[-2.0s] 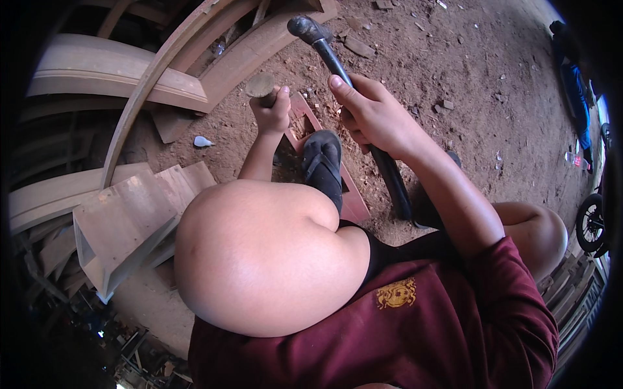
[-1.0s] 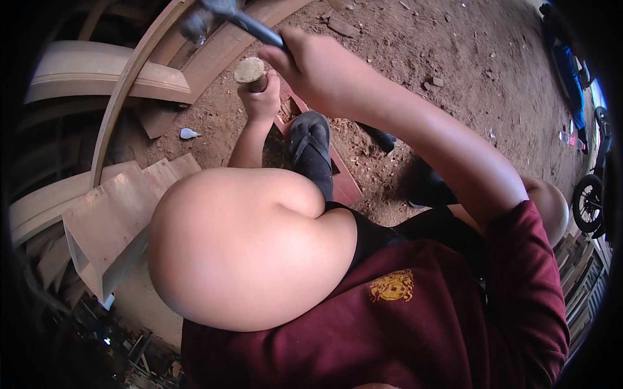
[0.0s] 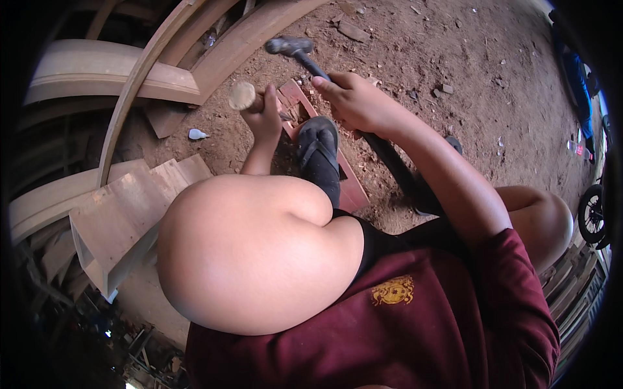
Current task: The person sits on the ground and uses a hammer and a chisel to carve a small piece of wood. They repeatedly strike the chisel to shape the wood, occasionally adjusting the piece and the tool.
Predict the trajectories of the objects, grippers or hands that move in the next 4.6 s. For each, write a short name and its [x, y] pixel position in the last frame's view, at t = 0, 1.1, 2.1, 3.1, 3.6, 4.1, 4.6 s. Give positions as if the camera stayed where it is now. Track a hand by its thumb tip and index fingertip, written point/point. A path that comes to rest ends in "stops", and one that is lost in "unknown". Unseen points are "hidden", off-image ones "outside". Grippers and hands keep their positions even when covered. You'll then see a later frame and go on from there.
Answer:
ball-peen hammer with black handle: [349, 109] [350, 99] [291, 126] [273, 114] [338, 130] [357, 99] [322, 79]
left hand: [272, 88]/[272, 97] [199, 124]/[254, 110] [248, 97]/[270, 96] [253, 107]/[267, 104] [249, 101]/[265, 107] [234, 96]/[253, 102] [255, 93]/[272, 101]
right hand: [312, 80]/[325, 99] [311, 64]/[328, 91] [262, 128]/[288, 114] [240, 136]/[266, 112] [291, 116]/[310, 119] [317, 62]/[331, 93] [269, 66]/[297, 87]

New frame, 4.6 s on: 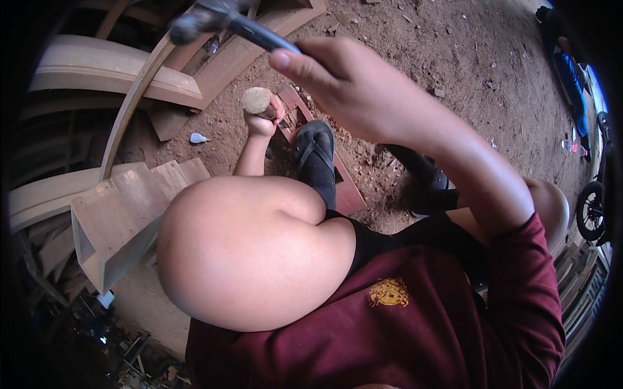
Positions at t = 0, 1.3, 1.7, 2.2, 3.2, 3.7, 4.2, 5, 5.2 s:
ball-peen hammer with black handle: [316, 73] [314, 119] [345, 99] [328, 127] [344, 92] [333, 98] [328, 102] [316, 101] [314, 102]
wooden-handled chisel: [270, 111] [271, 116] [265, 110] [274, 120] [255, 111] [253, 112] [250, 114] [265, 124] [253, 120]
left hand: [256, 97]/[272, 105] [263, 97]/[280, 104] [251, 99]/[270, 108] [274, 105]/[280, 109] [240, 98]/[259, 106] [237, 100]/[255, 105] [232, 102]/[253, 107] [248, 109]/[267, 115] [238, 109]/[257, 113]
right hand: [272, 59]/[295, 82] [282, 115]/[297, 110] [307, 73]/[322, 95] [290, 123]/[310, 119] [315, 59]/[332, 92] [293, 71]/[313, 102] [290, 76]/[310, 108] [271, 80]/[295, 111] [271, 81]/[294, 113]

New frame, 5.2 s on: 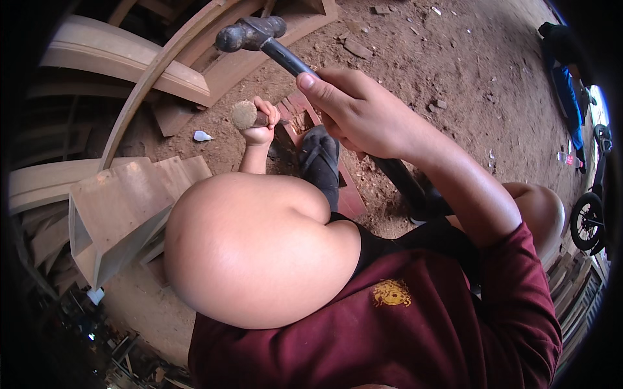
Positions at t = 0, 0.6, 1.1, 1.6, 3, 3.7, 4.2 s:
ball-peen hammer with black handle: [336, 102] [330, 105] [285, 113] [307, 96] [375, 112] [362, 95] [329, 75]
wooden-handled chisel: [262, 120] [262, 118] [261, 125] [277, 114] [256, 109] [258, 113] [267, 112]
left hand: [247, 108]/[266, 113] [245, 104]/[265, 111] [254, 107]/[272, 108] [259, 103]/[274, 108] [265, 90]/[265, 109] [265, 94]/[270, 103] [277, 94]/[278, 104]
right hand: [298, 77]/[315, 111] [288, 82]/[307, 111] [257, 121]/[282, 115] [281, 111]/[294, 109] [352, 80]/[361, 110] [326, 62]/[341, 96] [291, 77]/[316, 93]

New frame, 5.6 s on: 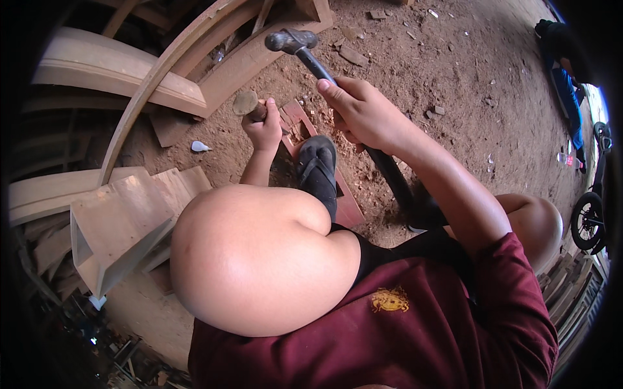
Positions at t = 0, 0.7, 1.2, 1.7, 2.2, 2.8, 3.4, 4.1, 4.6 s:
ball-peen hammer with black handle: [352, 115] [307, 98] [356, 130] [316, 83] [289, 82] [512, 125] [522, 142] [489, 72] [477, 46]
wooden-handled chisel: [259, 114] [268, 111] [254, 123] [272, 118] [260, 109] [252, 102] [173, 65] outside hidden
left hand: [270, 99]/[272, 112] [281, 102]/[278, 107] [264, 107]/[265, 118] [283, 107]/[280, 108] [275, 99]/[276, 111] [253, 82]/[250, 93] [212, 46]/[201, 62] unknown
right hand: [320, 81]/[332, 108] [273, 101]/[291, 98] [323, 103]/[335, 122] [286, 90]/[306, 100] [257, 90]/[281, 92] [506, 88]/[503, 121] [537, 73]/[539, 86] [476, 40]/[467, 36] [463, 19]/[450, 5]

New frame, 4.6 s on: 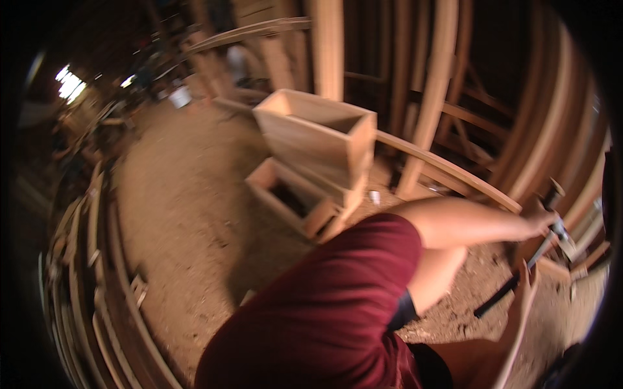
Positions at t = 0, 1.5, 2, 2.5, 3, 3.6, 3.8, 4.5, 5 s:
ball-peen hammer with black handle: [521, 274] [505, 237] [512, 242] [498, 259] [485, 304] [464, 317] stops
wooden-handled chisel: [541, 212] [521, 204] [524, 210] [507, 219] [455, 218] [426, 229] [420, 230] [423, 226] [428, 225]
left hand: [553, 217]/[547, 215] [535, 215]/[532, 212] [544, 219]/[539, 217] [533, 213]/[528, 213] [471, 214]/[461, 217] [437, 226]/[429, 233] [432, 222]/[426, 229] [435, 217]/[427, 226] [440, 221]/[433, 228]
right hand: [525, 263]/[526, 259] outside [548, 320]/[536, 281] [519, 278]/[492, 261] [483, 300]/[478, 306] [461, 316]/[457, 316] [465, 313]/[461, 318] [465, 316]/[460, 323] [466, 316]/[460, 323]

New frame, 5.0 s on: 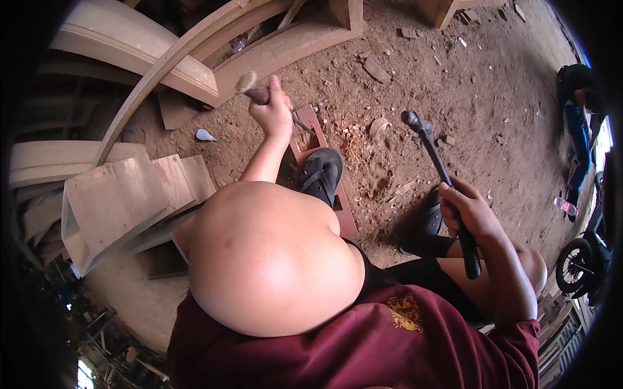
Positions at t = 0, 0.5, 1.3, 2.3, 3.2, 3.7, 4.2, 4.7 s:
wooden-handled chisel: [273, 104] [287, 106] [279, 104] [287, 108] [280, 108] [274, 112] [277, 111] [279, 111]
left hand: [280, 82]/[284, 98] [297, 87]/[295, 98] [293, 87]/[293, 102] [297, 91]/[295, 103] [288, 89]/[289, 102] [279, 89]/[280, 103] [287, 92]/[286, 106] [288, 93]/[288, 108]

